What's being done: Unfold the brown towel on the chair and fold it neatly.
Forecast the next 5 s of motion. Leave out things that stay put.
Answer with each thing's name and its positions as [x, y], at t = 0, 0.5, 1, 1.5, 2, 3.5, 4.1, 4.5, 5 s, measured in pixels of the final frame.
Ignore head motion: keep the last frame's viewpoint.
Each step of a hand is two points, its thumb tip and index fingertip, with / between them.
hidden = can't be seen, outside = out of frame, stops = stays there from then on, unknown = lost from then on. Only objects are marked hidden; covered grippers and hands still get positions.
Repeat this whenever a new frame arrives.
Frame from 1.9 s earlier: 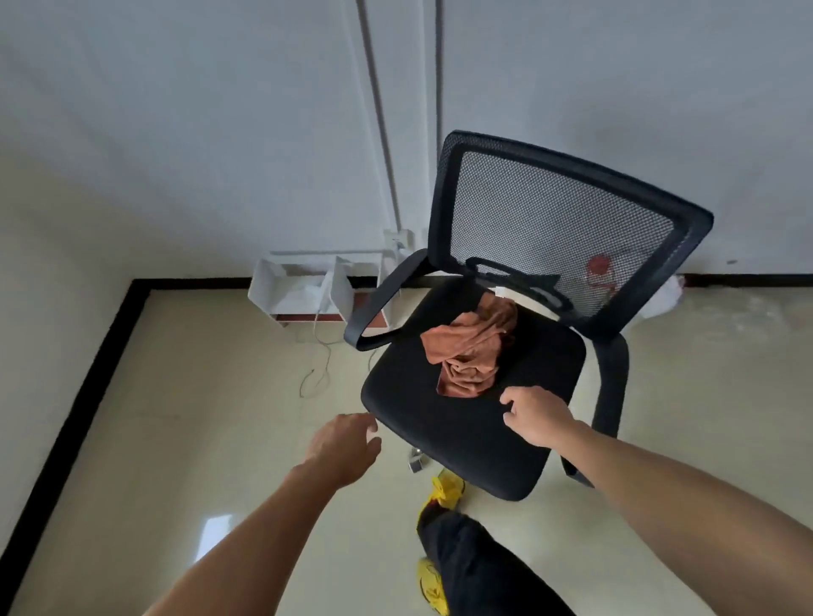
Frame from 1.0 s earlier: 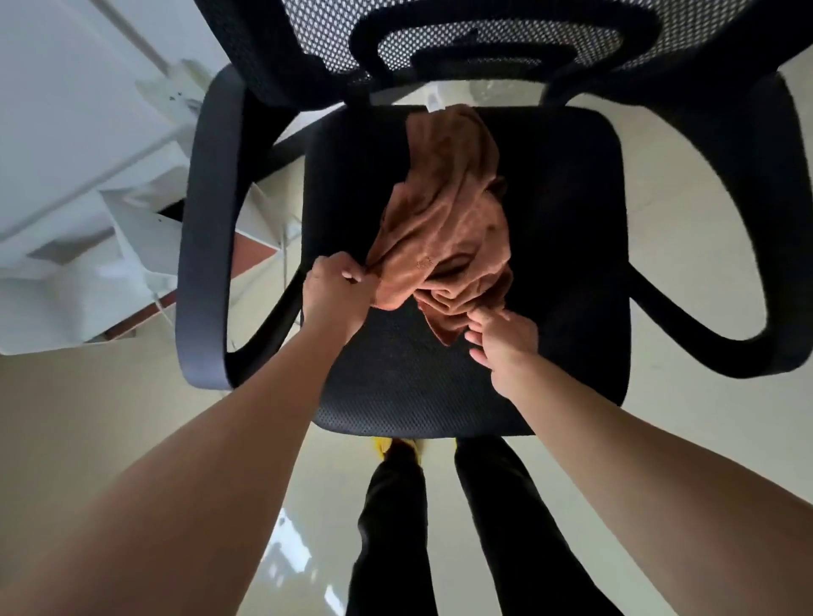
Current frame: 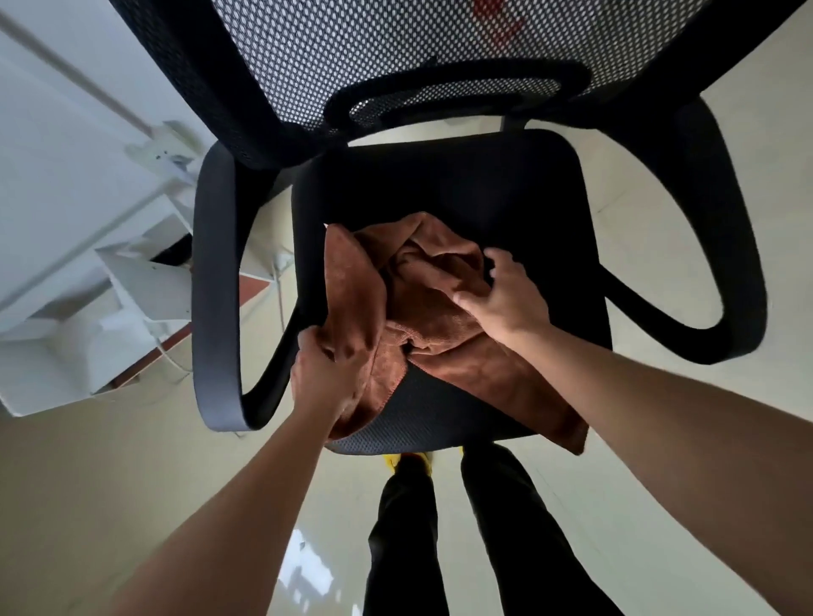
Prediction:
brown towel: [429, 318] [452, 331] [438, 336] [446, 348] [457, 308] [463, 307] [468, 299] [472, 306] [465, 316]
left hand: [364, 352]/[331, 336] [337, 273]/[309, 255] [423, 363]/[421, 370] [356, 332]/[345, 347] [308, 240]/[315, 253] [359, 274]/[344, 288] [380, 278]/[365, 291] [408, 406]/[399, 414] [352, 314]/[338, 331]
right hand: [457, 294]/[484, 255] [553, 393]/[566, 374] [500, 306]/[508, 301] [468, 265]/[481, 246] [552, 170]/[542, 185] [532, 249]/[551, 255] [553, 234]/[571, 239] [581, 351]/[602, 380] [572, 288]/[585, 313]

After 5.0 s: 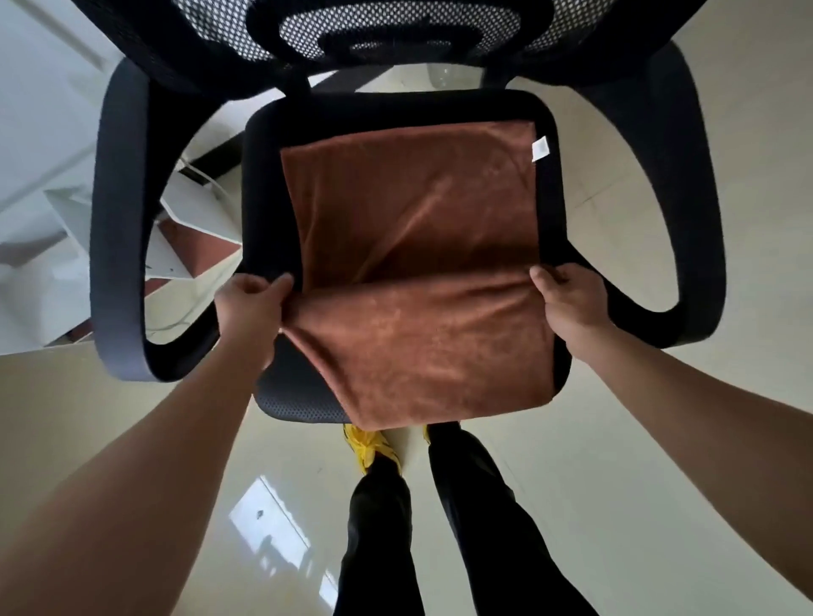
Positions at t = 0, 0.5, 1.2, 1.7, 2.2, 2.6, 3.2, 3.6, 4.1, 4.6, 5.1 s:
brown towel: [419, 286] [426, 293] [413, 289] [414, 324] [412, 433] [430, 517] [428, 538] [418, 520] [409, 385] [414, 308] [417, 304]
left hand: [293, 272]/[274, 288] [313, 410]/[318, 407] [342, 374]/[321, 386] [310, 449]/[305, 459] [323, 615]/[324, 594] outside outside [252, 565]/[260, 570] [246, 317]/[251, 288] [276, 201]/[275, 214] [299, 196]/[285, 200]
right hand: [534, 264]/[545, 292] [538, 395]/[555, 415] [504, 366]/[518, 377] [549, 430]/[542, 454] [516, 613]/[513, 595] outside outside [647, 566]/[646, 594] [617, 314]/[630, 299] [543, 177]/[541, 187] [522, 180]/[537, 195]

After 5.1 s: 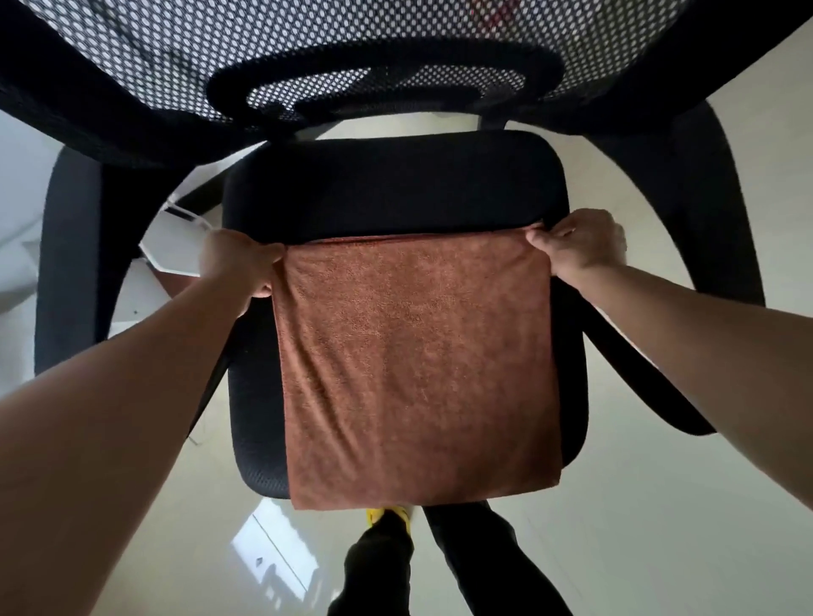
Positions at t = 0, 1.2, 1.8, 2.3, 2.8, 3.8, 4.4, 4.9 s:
brown towel: [417, 366] [419, 364] [418, 388] [416, 396] [421, 430] [428, 339] [421, 329] [424, 340]
left hand: [285, 251]/[269, 258] [327, 479]/[311, 490] [301, 539]/[289, 534] [311, 552]/[299, 564] [282, 582]/[270, 587] [319, 276]/[327, 269] [313, 388]/[295, 397] [301, 437]/[293, 436]
right hand: [528, 227]/[545, 242] [540, 457]/[555, 477] [556, 511]/[550, 508] [550, 530]/[549, 520] [581, 556]/[603, 562] [520, 248]/[521, 235] [498, 323]/[495, 322] [557, 382]/[568, 389]

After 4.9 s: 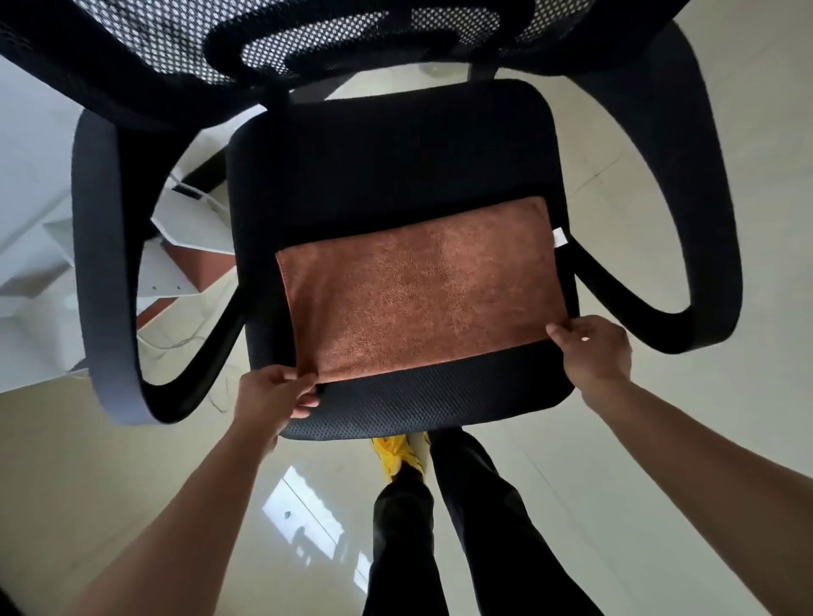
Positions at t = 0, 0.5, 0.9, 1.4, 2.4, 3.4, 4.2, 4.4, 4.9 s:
brown towel: [423, 290] [419, 291] [421, 290] [408, 295] [341, 313] [351, 305] [384, 309] [383, 315] [386, 316]
left hand: [314, 383]/[307, 383] [308, 325]/[293, 323] [363, 358]/[335, 254] [347, 329]/[298, 252] [326, 330]/[318, 275] [335, 347]/[328, 331] [377, 238]/[366, 251] [351, 286]/[344, 266] [352, 293]/[342, 282]
right hand: [551, 323]/[561, 329] [528, 293]/[521, 299] [505, 261]/[549, 250] [498, 273]/[502, 258] [358, 262]/[353, 256] [394, 309]/[429, 289] [425, 375]/[408, 331] [422, 396]/[401, 363] [402, 380]/[402, 365]

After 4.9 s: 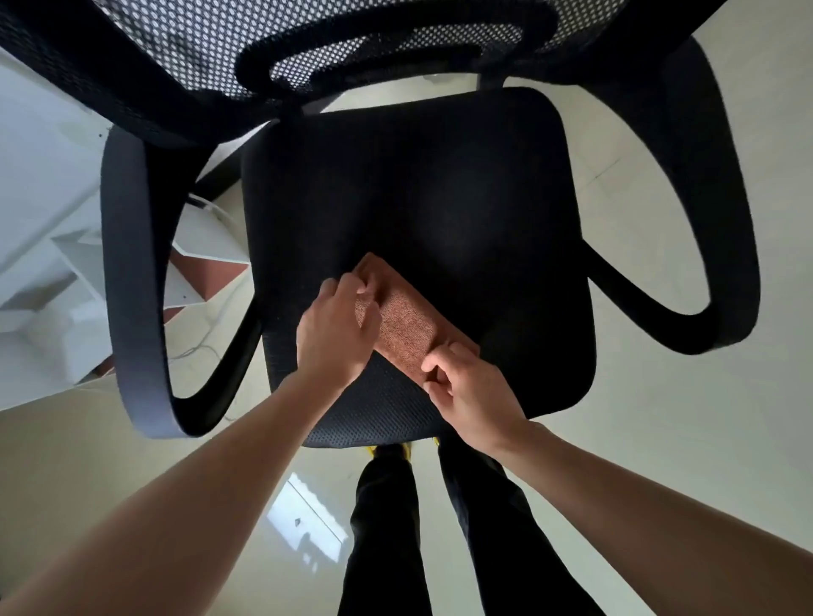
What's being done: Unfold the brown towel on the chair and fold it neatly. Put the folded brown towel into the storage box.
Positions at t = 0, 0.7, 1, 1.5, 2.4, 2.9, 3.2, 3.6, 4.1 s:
brown towel: [406, 323] [426, 318] [412, 374] outside hidden hidden hidden hidden hidden
left hand: [373, 301]/[363, 289] [402, 295]/[416, 245] [378, 358]/[391, 317] [608, 560]/[635, 526] outside unknown
right hand: [424, 385]/[424, 370] [441, 349]/[465, 321] [425, 402]/[443, 363] outside/[747, 615] outside unknown

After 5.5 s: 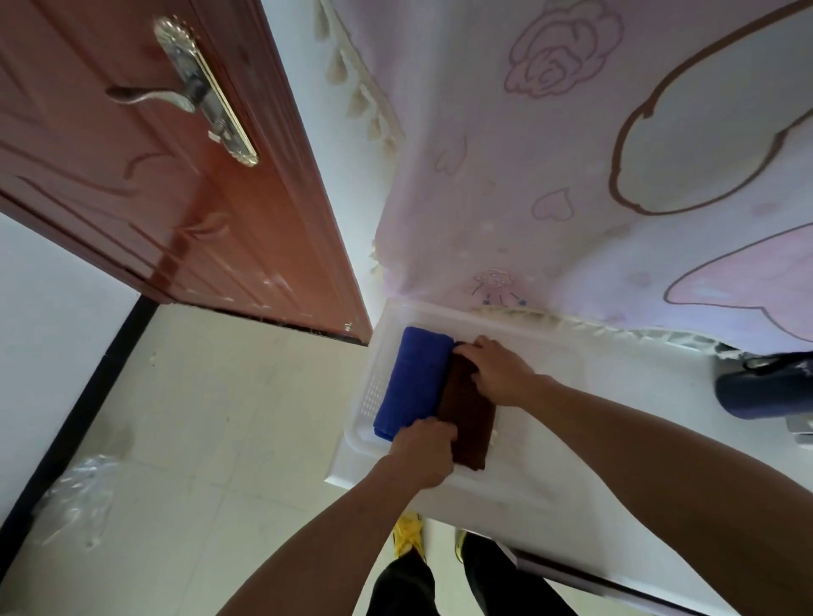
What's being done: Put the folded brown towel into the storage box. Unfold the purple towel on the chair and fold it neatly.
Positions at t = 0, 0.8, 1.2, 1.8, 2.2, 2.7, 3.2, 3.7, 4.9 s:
brown towel: [469, 406] [509, 450] hidden hidden hidden hidden hidden hidden hidden
left hand: [448, 445]/[455, 439] outside unknown
right hand: [474, 374]/[454, 347] outside outside unknown

